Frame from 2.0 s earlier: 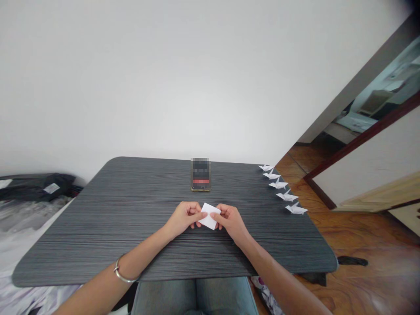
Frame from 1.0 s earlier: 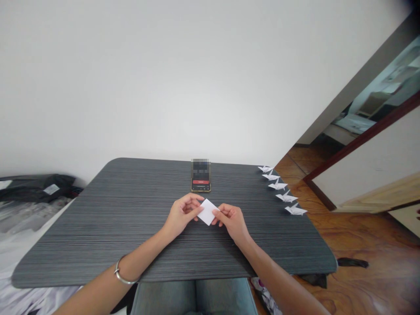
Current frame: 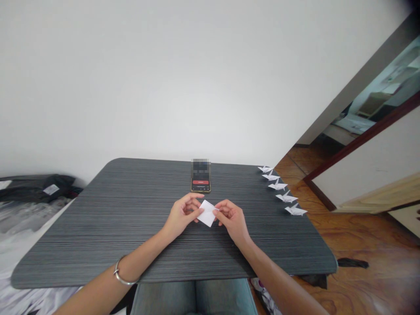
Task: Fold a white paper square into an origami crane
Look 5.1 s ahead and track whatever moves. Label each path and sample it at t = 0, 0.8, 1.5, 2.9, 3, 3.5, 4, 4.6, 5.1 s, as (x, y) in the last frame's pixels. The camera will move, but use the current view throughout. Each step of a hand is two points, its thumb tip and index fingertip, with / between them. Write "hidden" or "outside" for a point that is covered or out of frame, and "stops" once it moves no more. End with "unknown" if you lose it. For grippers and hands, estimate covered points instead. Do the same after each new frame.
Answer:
left hand: (205, 211)/(204, 199) (208, 215)/(210, 210) (209, 216)/(210, 213) (203, 214)/(206, 214) (203, 216)/(207, 216) (204, 217)/(208, 217) (204, 212)/(207, 211) (204, 212)/(206, 214) (203, 206)/(200, 213)
right hand: (213, 211)/(215, 210) (211, 214)/(213, 213) (210, 215)/(212, 214) (218, 208)/(215, 208) (217, 207)/(213, 210) (211, 213)/(210, 219) stops

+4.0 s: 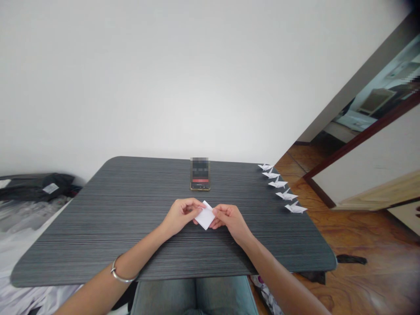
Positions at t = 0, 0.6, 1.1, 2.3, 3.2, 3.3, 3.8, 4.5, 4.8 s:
left hand: (203, 210)/(206, 209) (203, 210)/(205, 212) (202, 205)/(199, 211) (204, 206)/(198, 208) (207, 212)/(200, 220) (207, 212)/(201, 220) (203, 206)/(197, 214) (207, 212)/(201, 218) (205, 211)/(200, 217)
right hand: (211, 209)/(210, 216) (210, 211)/(208, 217) (210, 209)/(209, 215) (207, 212)/(209, 218) (205, 216)/(208, 221) (205, 216)/(207, 221) (211, 209)/(210, 216) (207, 214)/(208, 221) (209, 213)/(208, 219)

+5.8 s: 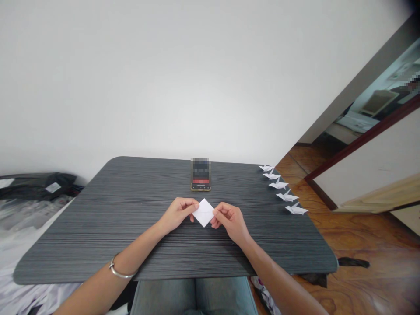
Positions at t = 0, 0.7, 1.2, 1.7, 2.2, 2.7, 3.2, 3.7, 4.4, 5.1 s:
white folded origami paper: (204, 213) (206, 209) (205, 210) (205, 209) (205, 209) (204, 212) (207, 205) stops
left hand: (202, 206)/(202, 215) (203, 212)/(199, 214) (203, 207)/(200, 208) (203, 206)/(204, 208) (203, 205)/(203, 210) (203, 206)/(202, 201) (208, 217)/(207, 215) (207, 209)/(203, 212) (205, 206)/(200, 211) (205, 207)/(199, 213)
right hand: (213, 210)/(214, 217) (213, 209)/(213, 212) (213, 212)/(214, 213) (211, 215)/(212, 217) (211, 213)/(211, 214) (209, 219)/(208, 217) (213, 214)/(211, 211) (211, 214)/(212, 214) (211, 212)/(211, 214) (210, 212)/(214, 200)

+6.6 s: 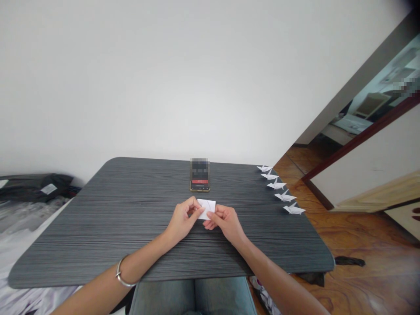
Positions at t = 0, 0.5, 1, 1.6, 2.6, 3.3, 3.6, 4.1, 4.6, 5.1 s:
left hand: (205, 209)/(199, 214) (204, 209)/(199, 214) (206, 210)/(200, 205) (203, 207)/(199, 212) (205, 210)/(200, 215) (208, 212)/(204, 219) (208, 213)/(202, 220) stops

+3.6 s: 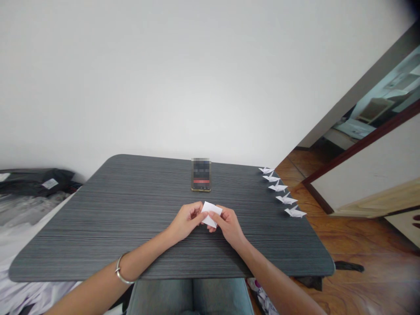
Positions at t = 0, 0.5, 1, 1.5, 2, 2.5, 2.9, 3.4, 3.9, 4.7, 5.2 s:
left hand: (210, 213)/(203, 220) (211, 212)/(202, 219) (208, 210)/(200, 219) (208, 211)/(200, 218) (205, 207)/(197, 214) (207, 210)/(200, 214) (207, 209)/(205, 216) (200, 199)/(202, 204) (203, 207)/(203, 207) (204, 206)/(203, 201) (208, 210)/(207, 210)
right hand: (209, 212)/(206, 217) (210, 211)/(207, 218) (208, 213)/(207, 220) (207, 215)/(207, 220) (208, 215)/(207, 221) (208, 214)/(205, 219) (209, 213)/(208, 220) (209, 215)/(209, 222) (216, 209)/(213, 208) (219, 207)/(220, 204) (213, 212)/(215, 210)

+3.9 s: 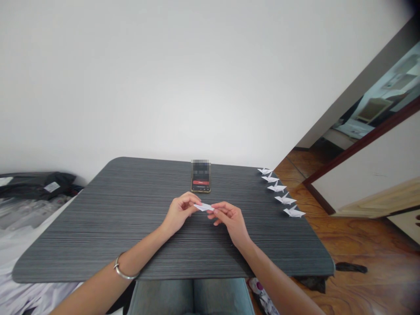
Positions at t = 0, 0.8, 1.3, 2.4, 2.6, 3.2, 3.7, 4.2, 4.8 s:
white folded origami paper: (204, 207) (206, 207) (206, 215) (203, 215) (203, 216) (204, 220) (203, 215) (201, 212) (201, 212)
right hand: (214, 210)/(212, 208) (217, 207)/(218, 204) (211, 212)/(214, 211) (212, 213)/(214, 213) (212, 211)/(215, 212) (209, 212)/(209, 218) stops

